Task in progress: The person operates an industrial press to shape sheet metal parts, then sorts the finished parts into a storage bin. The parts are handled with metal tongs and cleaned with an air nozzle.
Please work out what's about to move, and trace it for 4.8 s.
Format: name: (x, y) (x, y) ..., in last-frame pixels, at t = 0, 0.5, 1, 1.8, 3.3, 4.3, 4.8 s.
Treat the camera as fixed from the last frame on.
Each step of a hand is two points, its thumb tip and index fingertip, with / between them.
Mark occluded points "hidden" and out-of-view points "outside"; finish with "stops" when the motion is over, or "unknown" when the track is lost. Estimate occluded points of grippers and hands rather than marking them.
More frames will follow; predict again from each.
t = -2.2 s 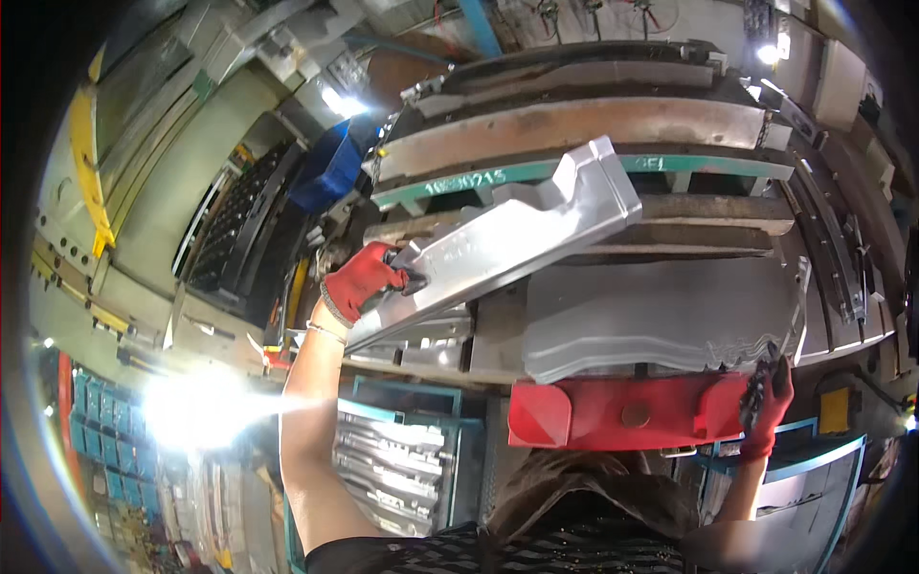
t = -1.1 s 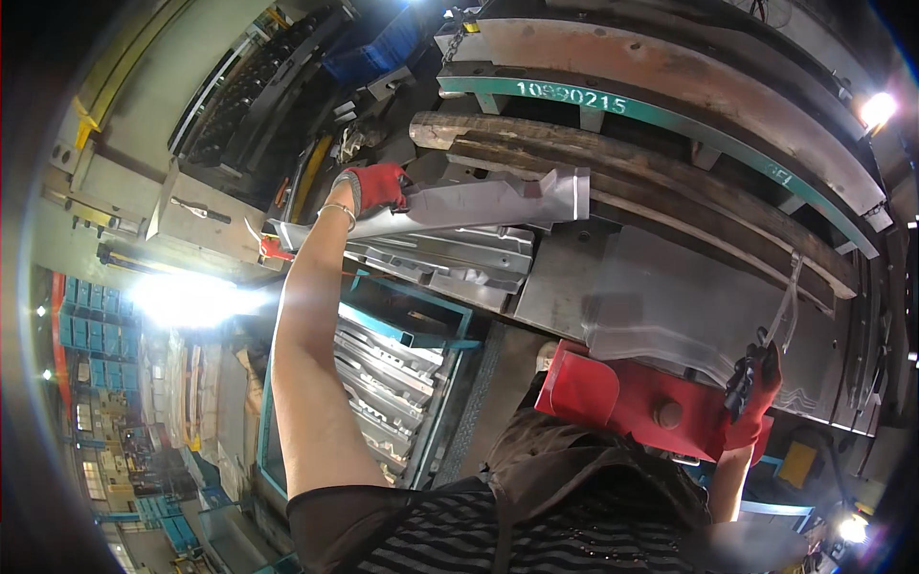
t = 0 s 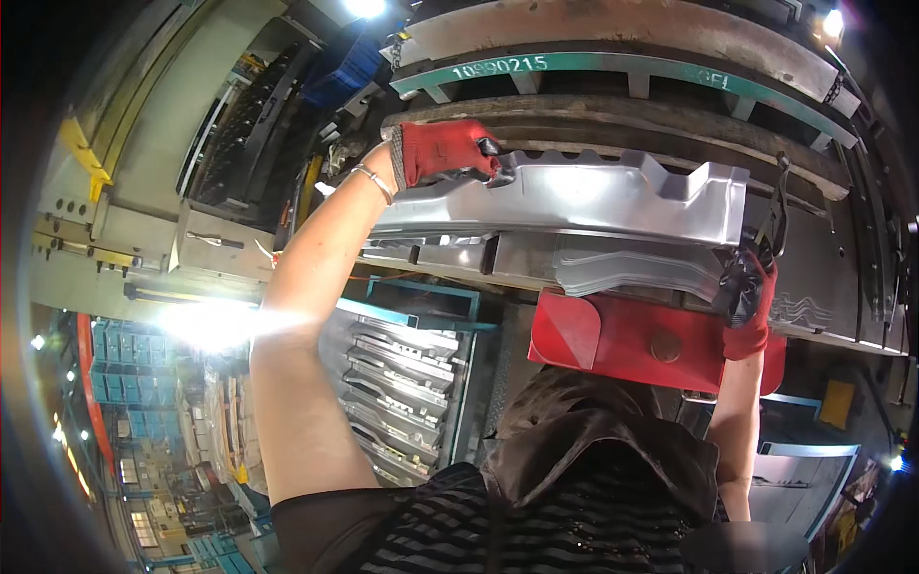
stamped metal panel: (538, 201) (422, 210) (404, 225) (395, 215) stops
sheet metal panel: (668, 255) (668, 255) (668, 255) (668, 255) outside outside outside
metal tongs: (777, 215) (767, 222) (767, 234) (825, 347) (819, 39) (835, 71) (893, 297)
left hand: (490, 175)/(496, 168) (380, 199)/(383, 190) (356, 245)/(363, 237) (487, 255)/(477, 228) outside outside outside
right hand: (755, 254)/(750, 241) (736, 264)/(734, 254) (737, 278)/(733, 267) (796, 376)/(805, 373) (822, 88)/(828, 83) (834, 134)/(847, 121) (849, 358)/(863, 349)

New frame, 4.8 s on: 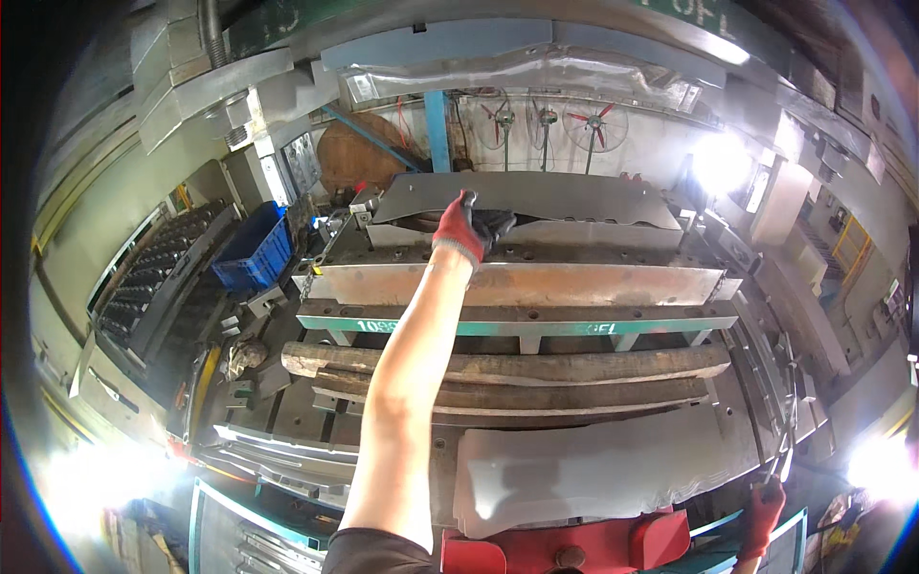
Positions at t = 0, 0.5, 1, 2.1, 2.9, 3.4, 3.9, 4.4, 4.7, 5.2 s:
sheet metal panel: (517, 198) (538, 197) (538, 197) (538, 197) (531, 185) (469, 203) (300, 457) stops
metal tongs: (788, 423) (697, 525) hidden hidden outside (746, 537) (731, 469) (727, 500) (724, 497) (736, 532)
left hand: (462, 191)/(482, 192) (363, 532)/(357, 523) (450, 547)/(449, 541) (411, 532)/(396, 521) (536, 159)/(555, 169) (425, 196)/(454, 197) (254, 452)/(268, 455) (287, 473)/(288, 472) (481, 503)/(475, 494) (539, 483)/(555, 480)
right hand: (755, 491)/(767, 476) (683, 532)/(677, 535) (666, 529)/(661, 533) (667, 533)/(662, 533) outside (722, 550)/(724, 551) (712, 496)/(719, 477) (698, 541)/(709, 526) (706, 535)/(718, 518) outside/(728, 565)

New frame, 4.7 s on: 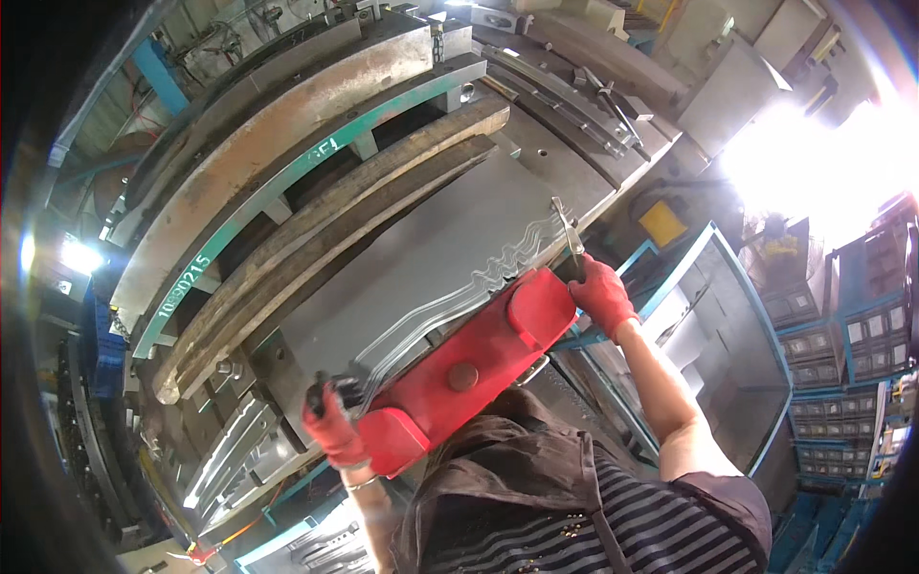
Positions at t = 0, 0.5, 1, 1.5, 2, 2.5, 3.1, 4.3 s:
sheet metal panel: (416, 265) (420, 279) (314, 268) (203, 107) (209, 104) (200, 114) (197, 105) hidden
metal tongs: (570, 237) (609, 267) (556, 232) (374, 15) (365, 9) (498, 32) (589, 283) hidden
left hand: (321, 390)/(314, 385) (355, 333)/(369, 320) (276, 353)/(276, 334) (151, 154)/(156, 140) (166, 135)/(175, 131) (154, 140)/(166, 132) (249, 468)/(240, 462) (398, 447)/(381, 435)
right hand: (578, 285)/(583, 261) (634, 334)/(631, 307) (569, 294)/(568, 276) (385, 61)/(393, 53) (380, 46)/(381, 39) (533, 105)/(528, 75) (576, 306)/(581, 308) (554, 303)/(551, 306)

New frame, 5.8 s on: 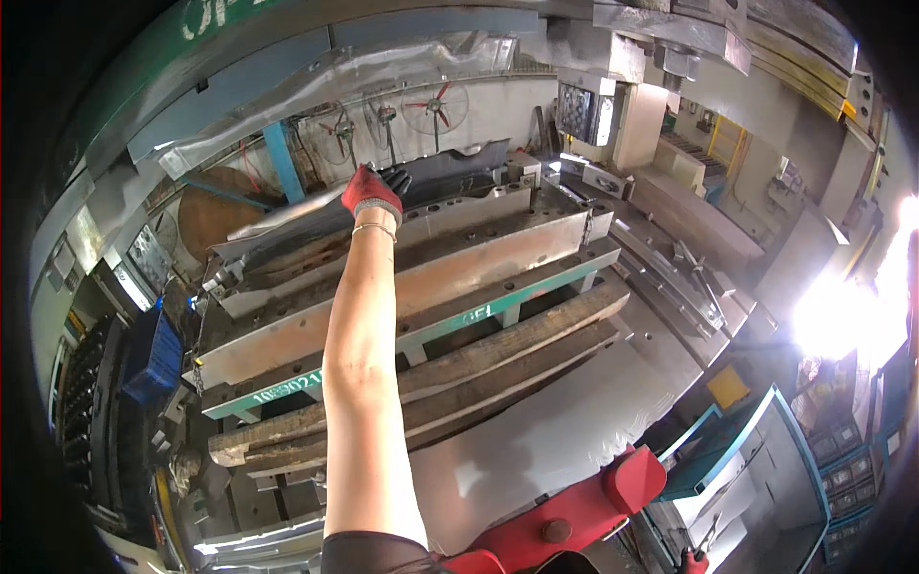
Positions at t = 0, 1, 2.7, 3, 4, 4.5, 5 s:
sheet metal panel: (376, 189) (266, 539) hidden hidden hidden hidden hidden
metal tongs: (707, 537) (579, 433) (548, 443) (548, 443) hidden hidden hidden
stack of stamped metal panels: (270, 554) (270, 554) (260, 567) (257, 557) outside outside outside
left hand: (361, 164)/(374, 163) (243, 558)/(254, 555) (220, 573)/outside (213, 563)/(224, 567) outside outside outside
right hand: (677, 567)/(687, 550) (608, 462)/(610, 432) (370, 522)/(375, 531) (352, 525)/(356, 539) (402, 546)/(384, 532) outside outside

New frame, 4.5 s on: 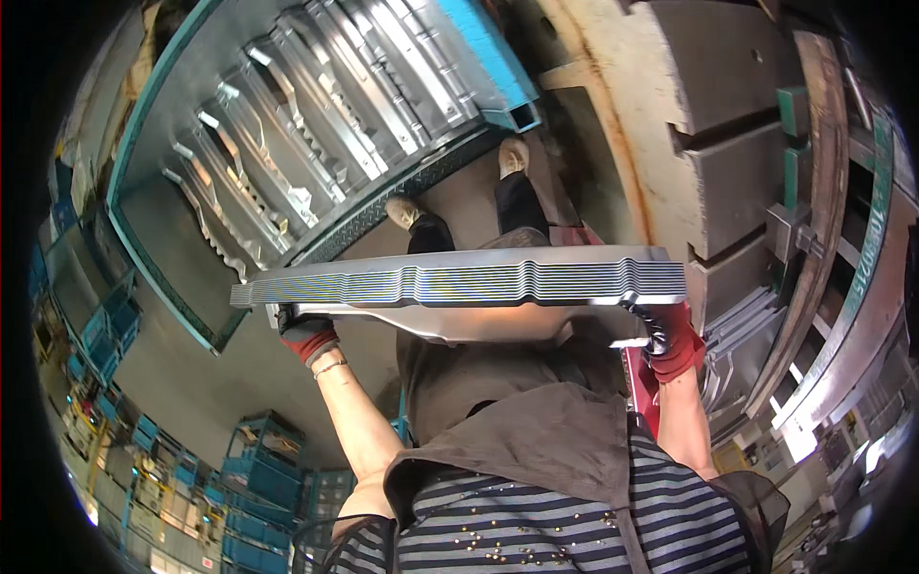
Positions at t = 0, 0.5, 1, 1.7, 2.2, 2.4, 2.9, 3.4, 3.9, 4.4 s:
stack of stamped metal panels: (467, 291) (426, 290) (444, 275) (442, 287) (395, 302) (378, 306) (408, 284) (442, 272) (439, 274) (434, 273)
left hand: (284, 298)/(284, 282) (311, 318)/(311, 309) (330, 300)/(328, 291) (324, 307)/(328, 295) (289, 310)/(294, 296) (278, 315)/(285, 298) (286, 309)/(287, 294) (307, 296)/(306, 281) (308, 299)/(307, 281) (306, 304)/(307, 283)
right hand: (634, 300)/(635, 281) (611, 267)/(602, 250) (589, 229)/(575, 221) (546, 259)/(548, 235) (531, 293)/(541, 260) (532, 293)/(539, 257) (621, 250)/(621, 233) (659, 245)/(643, 238) (662, 248)/(651, 241) (659, 239)/(640, 240)

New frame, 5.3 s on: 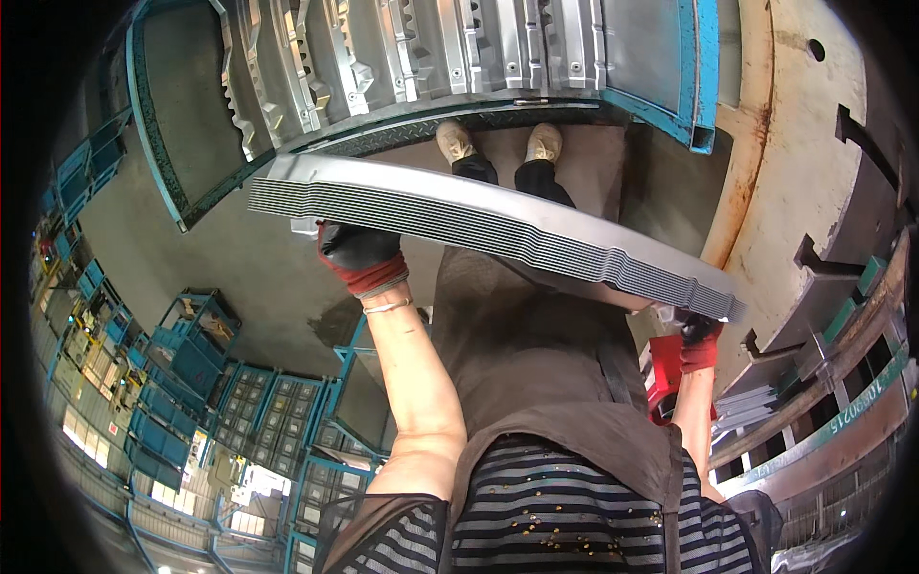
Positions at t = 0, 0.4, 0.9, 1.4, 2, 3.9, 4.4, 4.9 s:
stack of stamped metal panels: (495, 237) (495, 212) (460, 190) (300, 128) (299, 91) (320, 19) (314, 23) (324, 17)
left hand: (362, 206)/(351, 190) (339, 195)/(356, 167) (366, 155)/(366, 148) (232, 93)/(236, 90) (264, 19)/(255, 25) (336, 138)/(361, 123) (322, 128)/(341, 109) (333, 229)/(355, 233)
right hand: (715, 302)/(702, 286) (730, 309)/(707, 284) (643, 292)/(634, 286) (440, 214)/(430, 208) (367, 200)/(359, 208) (431, 146)/(433, 142) (479, 135)/(474, 133) (597, 265)/(589, 263)

